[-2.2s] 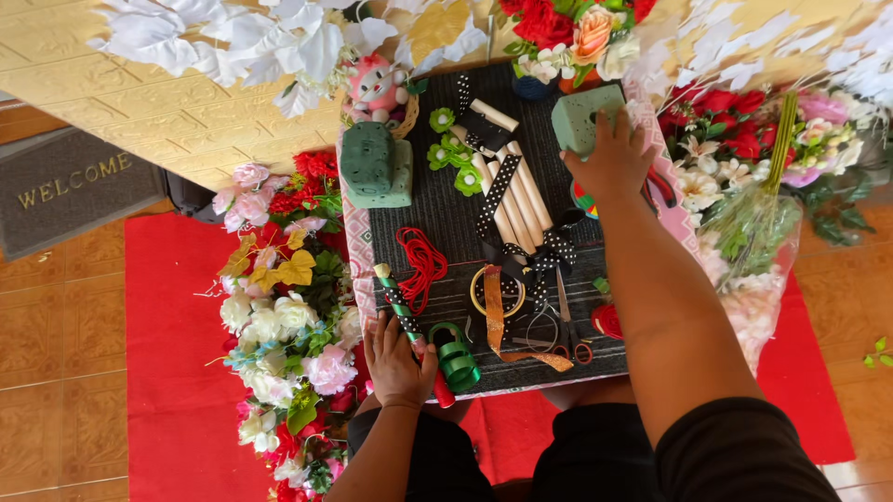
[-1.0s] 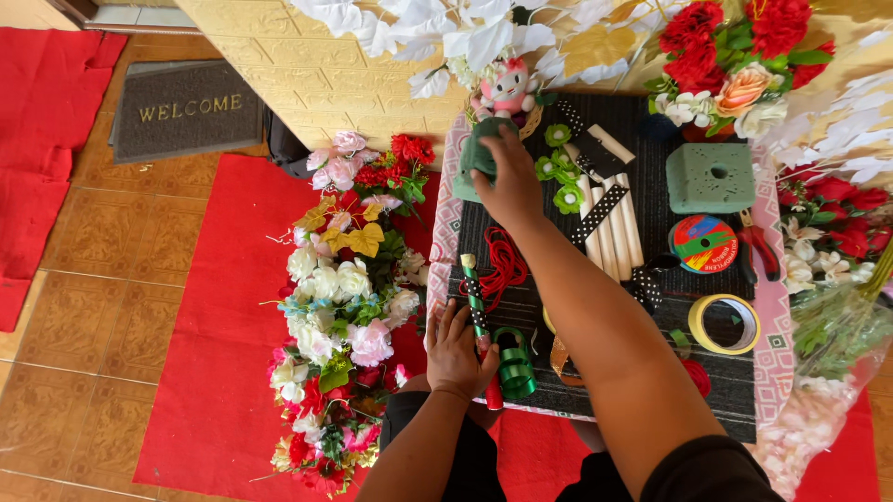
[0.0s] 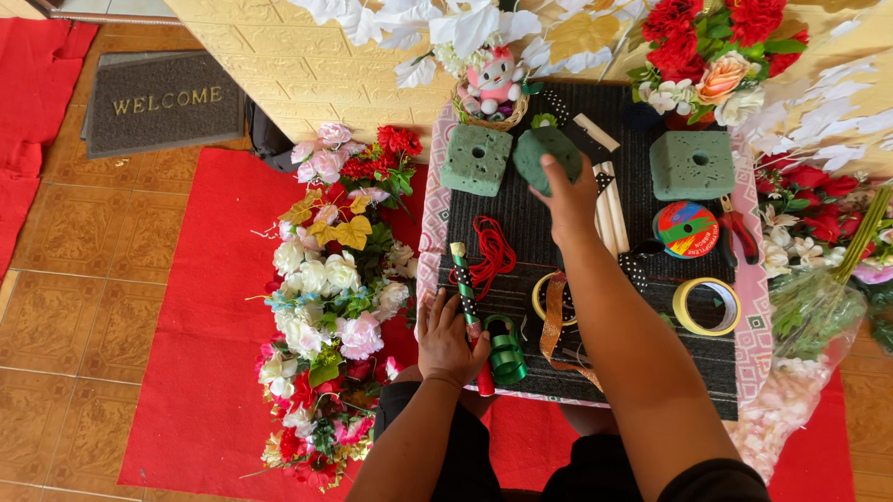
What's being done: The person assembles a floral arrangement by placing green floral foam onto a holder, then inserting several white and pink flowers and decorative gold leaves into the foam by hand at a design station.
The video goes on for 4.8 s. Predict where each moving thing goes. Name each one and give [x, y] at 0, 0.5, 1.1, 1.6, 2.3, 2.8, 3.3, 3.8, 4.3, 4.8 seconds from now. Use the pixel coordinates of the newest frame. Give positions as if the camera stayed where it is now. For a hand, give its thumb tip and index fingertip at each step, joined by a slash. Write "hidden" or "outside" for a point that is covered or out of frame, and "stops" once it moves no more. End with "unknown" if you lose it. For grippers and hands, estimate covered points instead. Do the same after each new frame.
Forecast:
dark green rounded floral foam: [546, 159] [529, 173] [559, 168] [582, 226] [706, 343] [822, 491] outside outside outside outside
ribbon-wrapped holder stick with red end: [472, 319] [472, 319] [472, 319] [466, 315] [564, 472] outside outside outside outside outside
left hand: [488, 334]/[468, 326] [487, 334]/[468, 327] [488, 332]/[468, 324] [480, 329]/[466, 322] [541, 473]/[560, 462] outside outside outside outside outside
right hand: [547, 155]/[565, 148] [511, 207]/[527, 161] [565, 176]/[579, 156] [631, 239]/[562, 211] [805, 391]/[695, 310] outside outside outside outside outside/[838, 479]

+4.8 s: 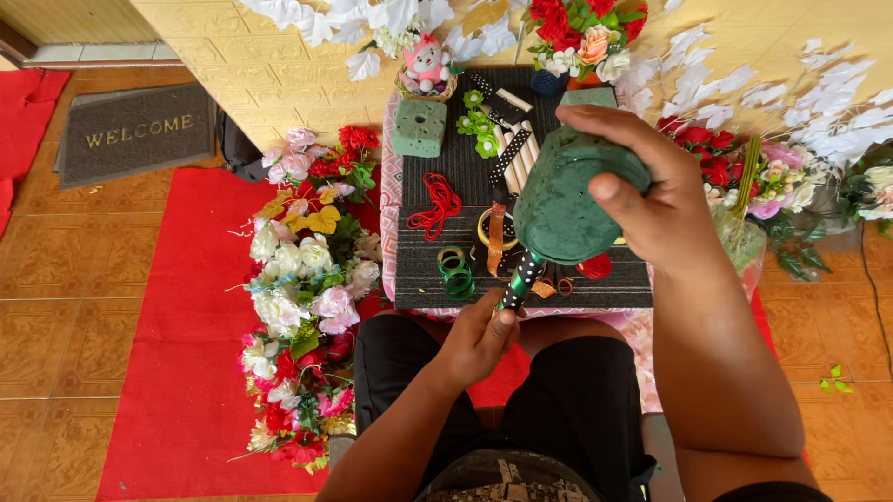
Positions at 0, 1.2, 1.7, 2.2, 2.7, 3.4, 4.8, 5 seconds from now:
dark green rounded floral foam: [578, 192] [500, 94] [504, 196] [501, 215] [462, 199] [438, 211] [498, 199] [507, 193]
ribbon-wrapped holder stick with red end: [511, 298] [498, 245] [513, 302] [522, 301] [517, 307] [510, 314] [529, 308] [532, 307]
left hand: [509, 312]/[521, 320] [513, 257]/[520, 263] [535, 294]/[539, 270] [487, 258]/[470, 170] [436, 213]/[413, 139] [392, 209]/[400, 171] [515, 239]/[496, 194] [540, 308]/[542, 262]
right hand: [597, 181]/[573, 122] [517, 321]/[514, 282] [507, 341]/[505, 331] [523, 355]/[521, 347] [533, 367]/[532, 356] [529, 362]/[531, 340] [524, 357]/[525, 358] [528, 354]/[532, 366]

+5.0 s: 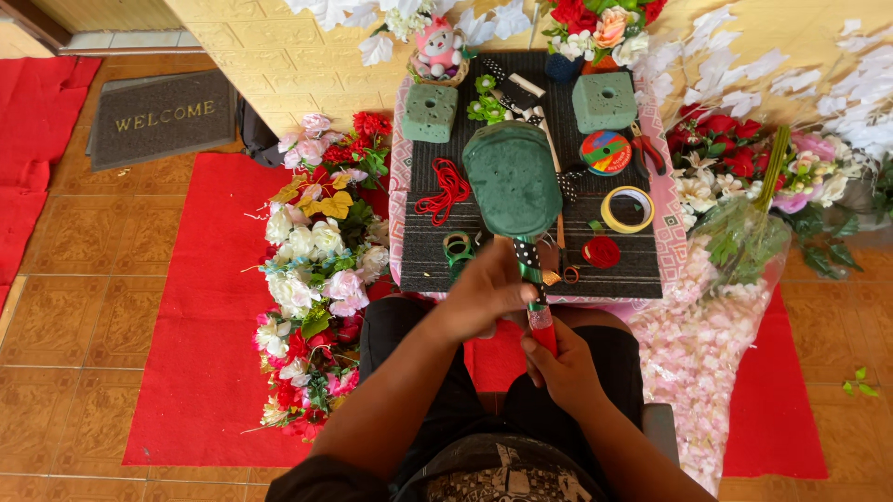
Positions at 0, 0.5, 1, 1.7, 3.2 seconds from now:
dark green rounded floral foam: [512, 179] [496, 148] [481, 154] [480, 163] [480, 163]
ribbon-wrapped holder stick with red end: [534, 294] [487, 264] [477, 228] [483, 243] [492, 239]
left hand: [535, 291]/[541, 247] [502, 269]/[506, 266] [493, 241]/[489, 241] [497, 233]/[483, 217] [350, 306]/[335, 295]
right hand: [526, 339]/[530, 351] [567, 338]/[554, 330] [630, 381]/[636, 377] [631, 378]/[636, 375] [610, 375]/[618, 355]

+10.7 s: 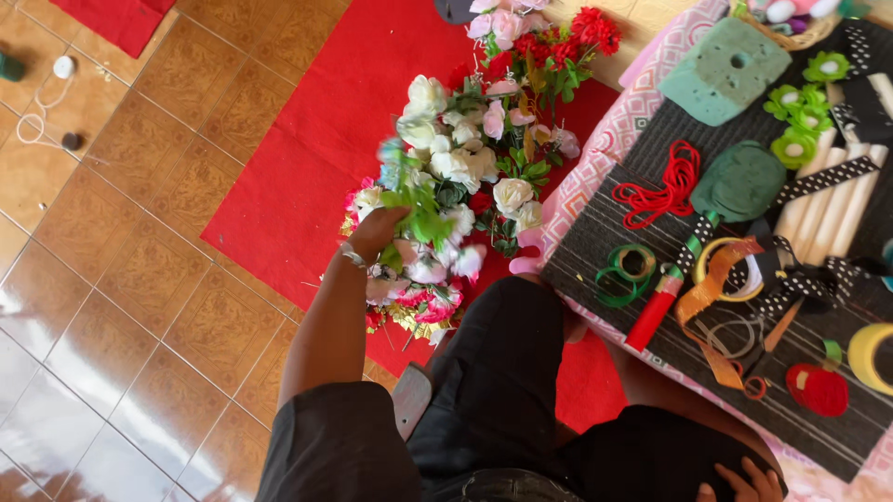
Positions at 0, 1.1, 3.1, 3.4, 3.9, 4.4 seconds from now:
bunch of cream white roses: [449, 139] [449, 139] [448, 86] [616, 263] [671, 415] [840, 496]
pale pink flower sprig with green leaves: [430, 230] [416, 245] [448, 233] stops
left hand: [400, 213]/[412, 209] [397, 214]/[397, 230] [415, 86]/[402, 54] [576, 324]/[561, 279] outside [728, 249]/[715, 213]

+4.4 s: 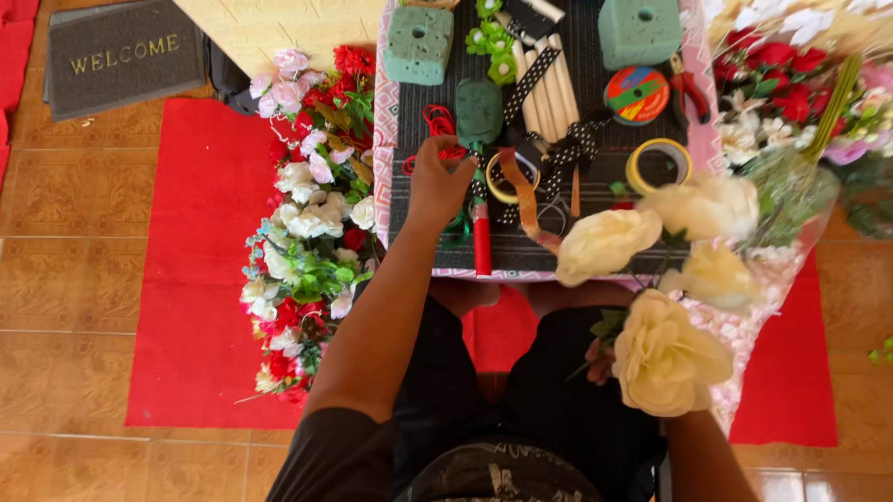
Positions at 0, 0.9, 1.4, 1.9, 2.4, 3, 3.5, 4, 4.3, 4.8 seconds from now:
dark green rounded floral foam: [477, 110] [467, 70] [478, 148] [460, 165] [407, 144] [426, 158] [458, 144] [479, 85] [464, 86] [464, 86]
ribbon-wrapped holder stick with red end: [480, 209] [473, 195] [470, 235] [468, 241] [490, 249] [560, 289] [583, 277] [564, 294] [560, 301] [559, 300]
light green square foam block: [419, 45] [419, 45] [419, 45] [419, 45] [419, 45] [419, 45] [419, 45] [419, 45] [422, 31] [383, 28]
bunch of cream white roses: [663, 286] [691, 283] [719, 247] [663, 167] [541, 168] [592, 204] [627, 195] [596, 199] [590, 194] [589, 196]
left hand: [475, 162]/[455, 142] [489, 106]/[442, 72] [503, 194]/[461, 129] [472, 201]/[444, 147] [414, 162]/[400, 136] [395, 167]/[462, 161] [468, 155]/[445, 146] [481, 84]/[453, 90] [451, 49]/[407, 22] [341, 37]/[390, 14]
right hand: [618, 354]/[594, 354] [608, 344]/[600, 343] [622, 311]/[602, 310] [577, 263]/[570, 253] [505, 273]/[513, 280] [575, 319]/[560, 303] [590, 301]/[571, 298] [575, 300]/[559, 296] [568, 300]/[554, 295] [565, 298]/[563, 286]

